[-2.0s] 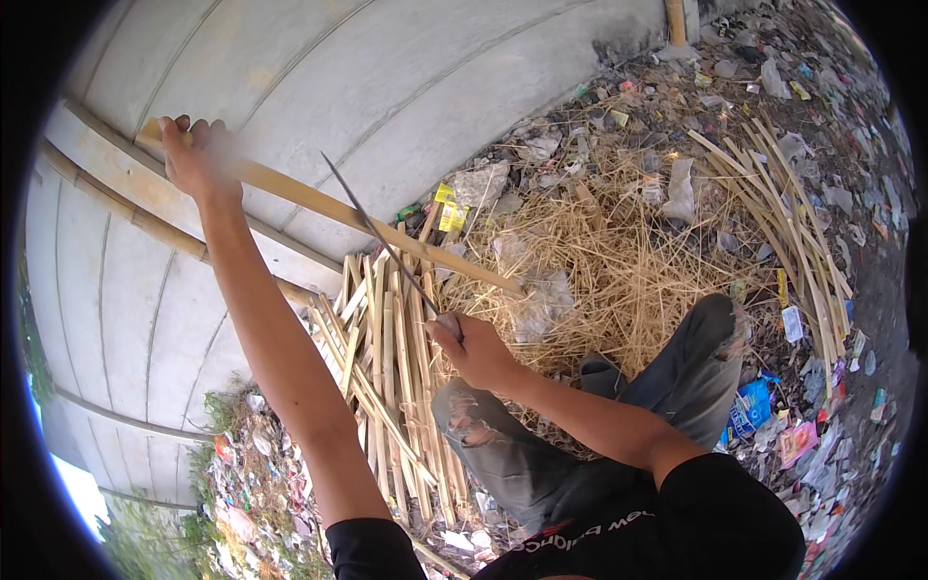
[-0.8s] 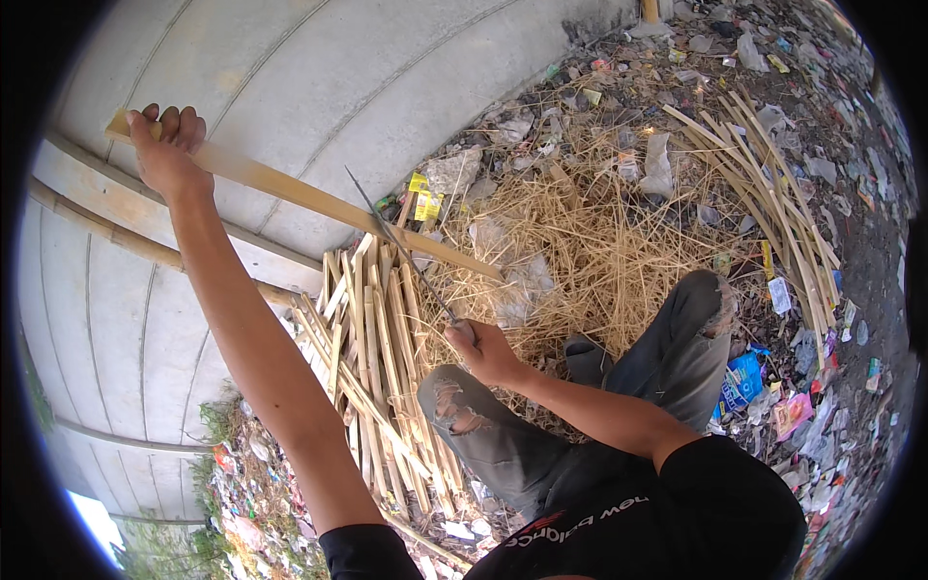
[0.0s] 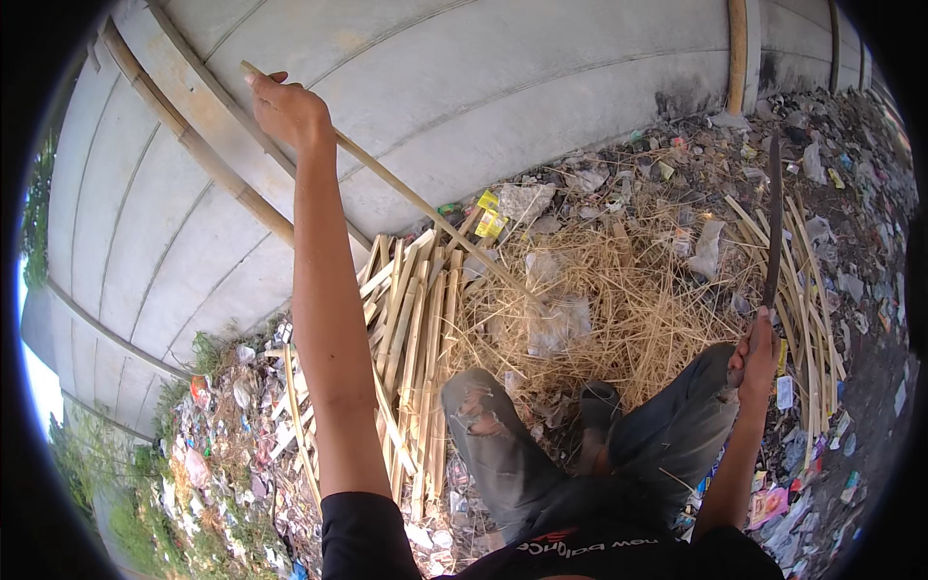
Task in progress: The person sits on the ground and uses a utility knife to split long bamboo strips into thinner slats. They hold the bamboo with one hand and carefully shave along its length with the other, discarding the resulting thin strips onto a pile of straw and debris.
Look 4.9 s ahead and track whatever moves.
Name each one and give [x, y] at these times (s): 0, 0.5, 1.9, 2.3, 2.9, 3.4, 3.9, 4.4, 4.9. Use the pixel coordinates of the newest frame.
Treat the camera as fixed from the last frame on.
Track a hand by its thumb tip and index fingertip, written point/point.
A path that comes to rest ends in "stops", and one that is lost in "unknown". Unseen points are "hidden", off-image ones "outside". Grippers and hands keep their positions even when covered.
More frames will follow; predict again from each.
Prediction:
long split bamboo strip: [399, 186] [434, 182] [472, 435] [467, 452] [469, 460] [465, 435] [477, 427] [470, 400] [460, 411]
long dark machete: [774, 244] [819, 335] [720, 416] hidden hidden hidden hidden hidden hidden
blue utility knife: hidden hidden hidden [745, 323] [534, 257] [520, 273] [484, 303] [482, 332] [465, 360]
left hand: [250, 80]/[287, 78] [435, 157]/[396, 132] [443, 465]/[444, 441] [448, 472]/[453, 449] [455, 483]/[460, 461] [452, 463]/[455, 445] [490, 461]/[531, 439] [490, 414]/[480, 408] [479, 423]/[466, 418]
right hand: [766, 308]/[751, 336] [800, 376]/[789, 398] [719, 429]/[729, 425] [749, 340]/[756, 334] [534, 256]/[526, 238] [513, 290]/[530, 241] [465, 318]/[467, 327] [459, 352]/[479, 357] [464, 384]/[482, 382]

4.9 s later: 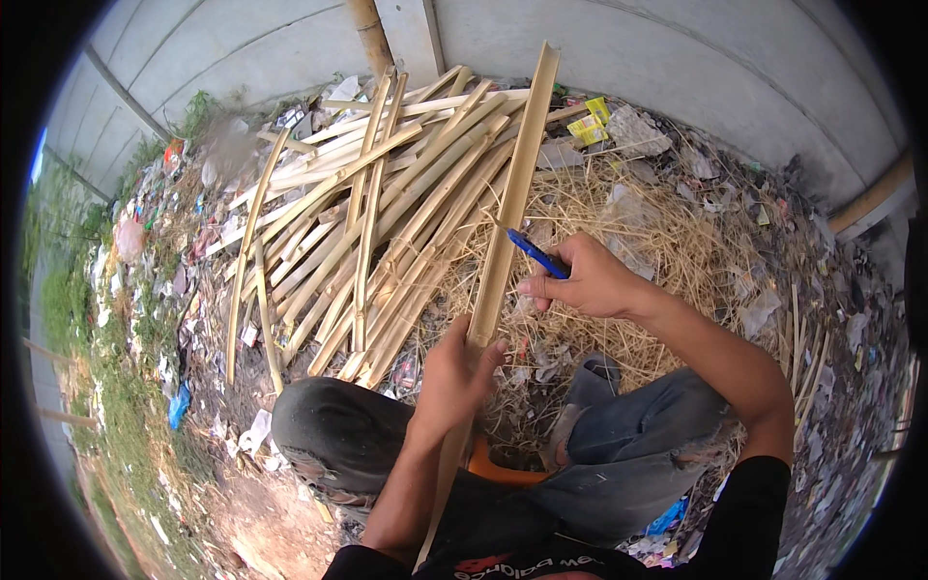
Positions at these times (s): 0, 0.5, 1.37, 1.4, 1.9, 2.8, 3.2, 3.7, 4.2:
long split bamboo strip: [483, 319] [469, 319] [497, 318] [495, 319] [496, 341] [573, 396] [498, 344] [479, 335] [481, 341]
blue utility knife: [541, 258] [611, 294] [554, 318] [549, 318] [567, 236] [650, 197] [684, 181] [509, 366] [522, 319]
left hand: [503, 350]/[483, 331] [495, 344]/[466, 299] [520, 345]/[504, 306] [519, 346]/[503, 308] [506, 373]/[491, 335] [533, 456]/[528, 417] [502, 403]/[507, 374] [501, 381]/[497, 360] [501, 385]/[498, 362]
right hand: [522, 291]/[543, 300] [605, 323]/[608, 326] [553, 334]/[576, 326] [548, 337]/[571, 329] [547, 264]/[584, 276] [758, 169]/[758, 206] [676, 185]/[695, 222] [501, 377]/[538, 372] [515, 323]/[558, 315]

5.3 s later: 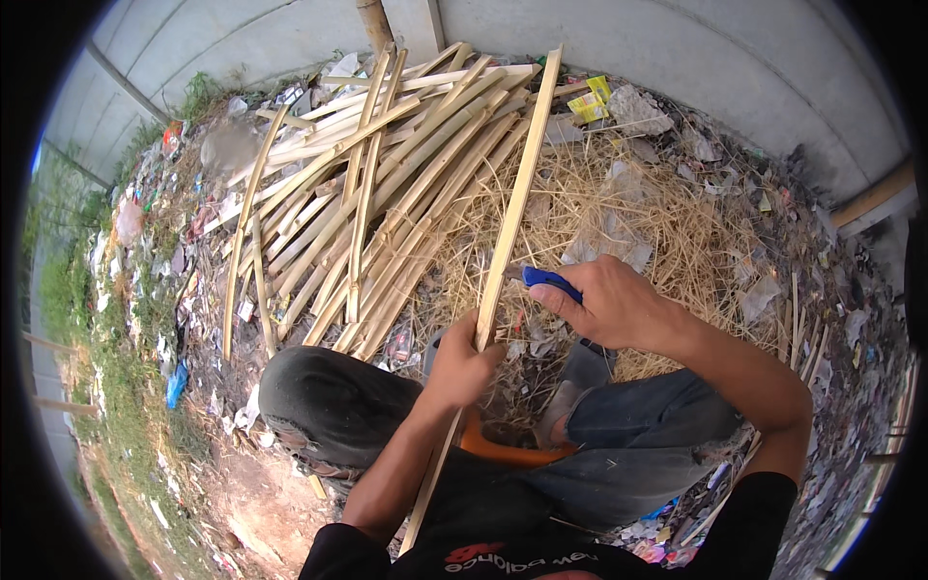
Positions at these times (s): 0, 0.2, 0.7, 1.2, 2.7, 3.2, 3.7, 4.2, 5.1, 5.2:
long split bamboo strip: [487, 312] [484, 307] [512, 353] [507, 339] [566, 369] [512, 334] [506, 339] [537, 353] [513, 343] [515, 346]
blue utility knife: [551, 283] [510, 333] [622, 157] [706, 153] [763, 166] [569, 299] [560, 313] [734, 144] [577, 302] [631, 210]
left hand: [501, 348]/[499, 324] [496, 347]/[496, 325] [513, 399]/[512, 369] [513, 405]/[503, 378] [522, 442]/[538, 410] [506, 394]/[509, 360] [502, 391]/[490, 370] [517, 409]/[504, 390] [506, 391]/[484, 372] [507, 390]/[485, 371]
right hand: [537, 294]/[572, 305] [503, 348]/[542, 346] [608, 169]/[638, 204] [704, 159]/[718, 205] [749, 158]/[745, 203] [566, 299]/[596, 306] [558, 303]/[591, 301] [721, 138]/[728, 179] [582, 282]/[611, 287] [609, 222]/[635, 238]

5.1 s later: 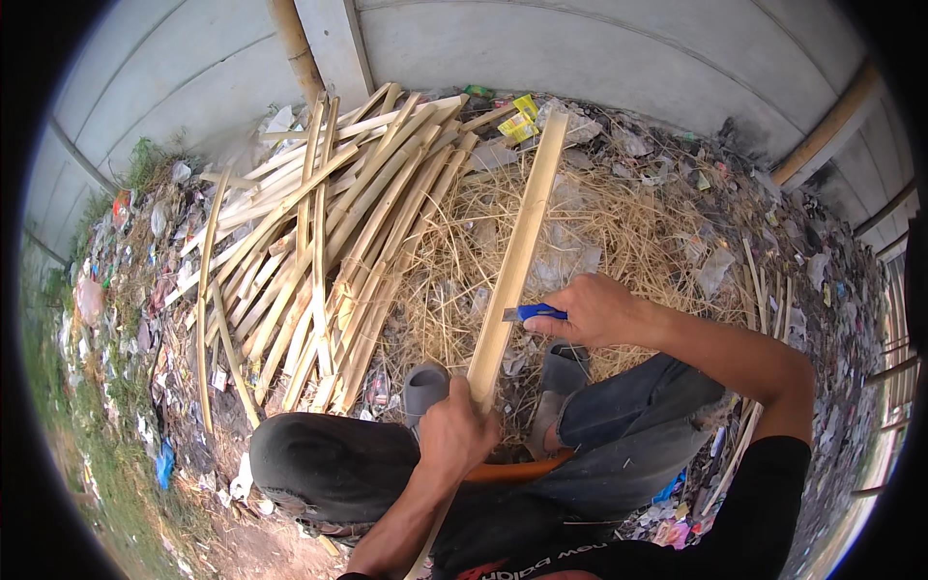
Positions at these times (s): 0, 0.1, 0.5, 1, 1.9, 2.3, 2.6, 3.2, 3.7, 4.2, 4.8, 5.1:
long split bamboo strip: [487, 362] [490, 365] [514, 372] [476, 351] [524, 370] [520, 368] [522, 369] [487, 355] [483, 354] [501, 358] [484, 354] [478, 358]
blue utility knife: [539, 312] [573, 216] [668, 103] [557, 190] [640, 142] [632, 153] [632, 155] [542, 259] [555, 207] [600, 171] [547, 224] [539, 240]
left hand: [491, 409]/[465, 396] [491, 408]/[466, 394] [513, 419]/[482, 409] [492, 384]/[474, 387] [524, 416]/[501, 407] [518, 417]/[493, 411] [515, 420]/[492, 414] [497, 384]/[475, 383] [498, 392]/[480, 375] [512, 405]/[494, 375] [498, 397]/[480, 370] [495, 399]/[479, 374]
right hand: [540, 292]/[568, 291] [554, 231]/[582, 241] [649, 97]/[661, 129] [563, 199]/[568, 211] [634, 135]/[641, 154] [629, 148]/[633, 163] [630, 153]/[632, 170] [537, 256]/[550, 262] [529, 208]/[547, 233] [582, 161]/[597, 186] [533, 222]/[556, 244] [526, 239]/[548, 263]

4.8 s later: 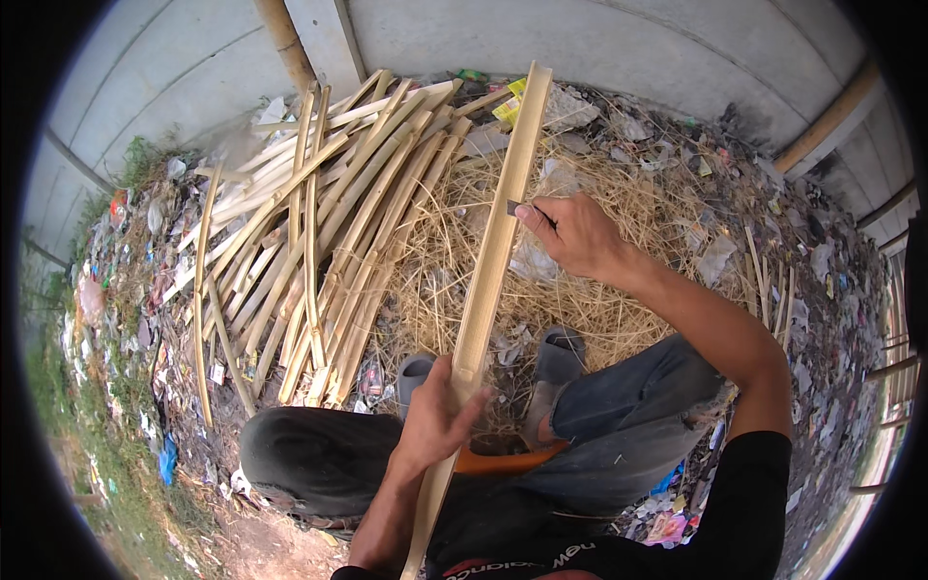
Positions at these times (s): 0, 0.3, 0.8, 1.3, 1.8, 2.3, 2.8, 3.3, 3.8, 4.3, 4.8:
long split bamboo strip: [471, 348] [465, 351] [468, 345] [430, 337] [466, 344] [452, 337] [457, 336] [457, 334] [450, 338] [453, 336] [430, 330]
blue utility knife: [536, 213] [528, 230] [522, 221] [510, 335] [545, 188] [510, 224] [522, 215] [523, 208] [503, 260] [507, 267] [484, 263]
left hand: [485, 392]/[467, 364] [481, 394]/[466, 368] [484, 395]/[472, 364] [456, 370]/[439, 344] [481, 393]/[468, 365] [470, 386]/[454, 349] [471, 389]/[456, 356] [472, 388]/[456, 354] [465, 387]/[450, 358] [470, 391]/[455, 361] [456, 374]/[437, 353]
right hand: [521, 211]/[546, 233] [512, 230]/[538, 254] [516, 225]/[538, 257] [494, 341]/[531, 341] [530, 203]/[548, 215] [495, 259]/[517, 258] [506, 242]/[528, 243] [508, 228]/[527, 232] [491, 278]/[517, 275] [479, 288]/[522, 293] [484, 266]/[505, 274]

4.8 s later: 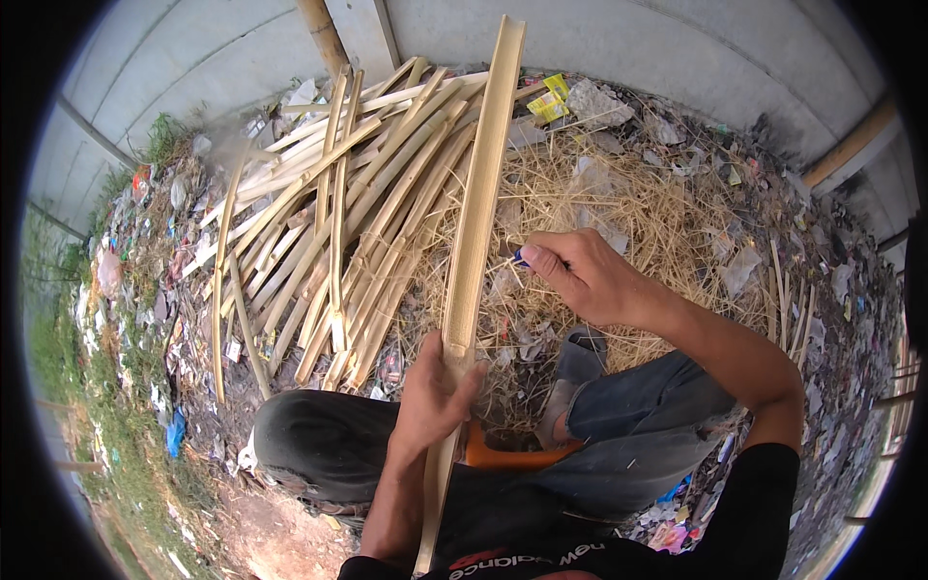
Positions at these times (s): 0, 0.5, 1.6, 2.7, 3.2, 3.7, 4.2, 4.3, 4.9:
long split bamboo strip: [460, 322] [468, 327] [470, 319] [431, 321] [451, 323] [452, 322] [476, 329] [472, 326] [475, 334]
blue utility knife: [522, 258] [517, 278] [516, 263] [548, 426] [564, 240] [501, 336] [535, 206] [529, 247] [565, 136]
left hand: [483, 368]/[465, 346] [488, 372]/[472, 341] [490, 371]/[478, 335] [463, 357]/[441, 326] [475, 356]/[452, 322] [481, 360]/[461, 320] [489, 365]/[480, 339] [489, 364]/[480, 339] [494, 383]/[486, 352]
right hand: [522, 261]/[541, 270] [512, 271]/[534, 275] [508, 261]/[533, 271] [529, 437]/[574, 402] [563, 243]/[580, 244] [495, 348]/[514, 333] [513, 243]/[538, 244] [513, 265]/[539, 263] [576, 149]/[595, 176]

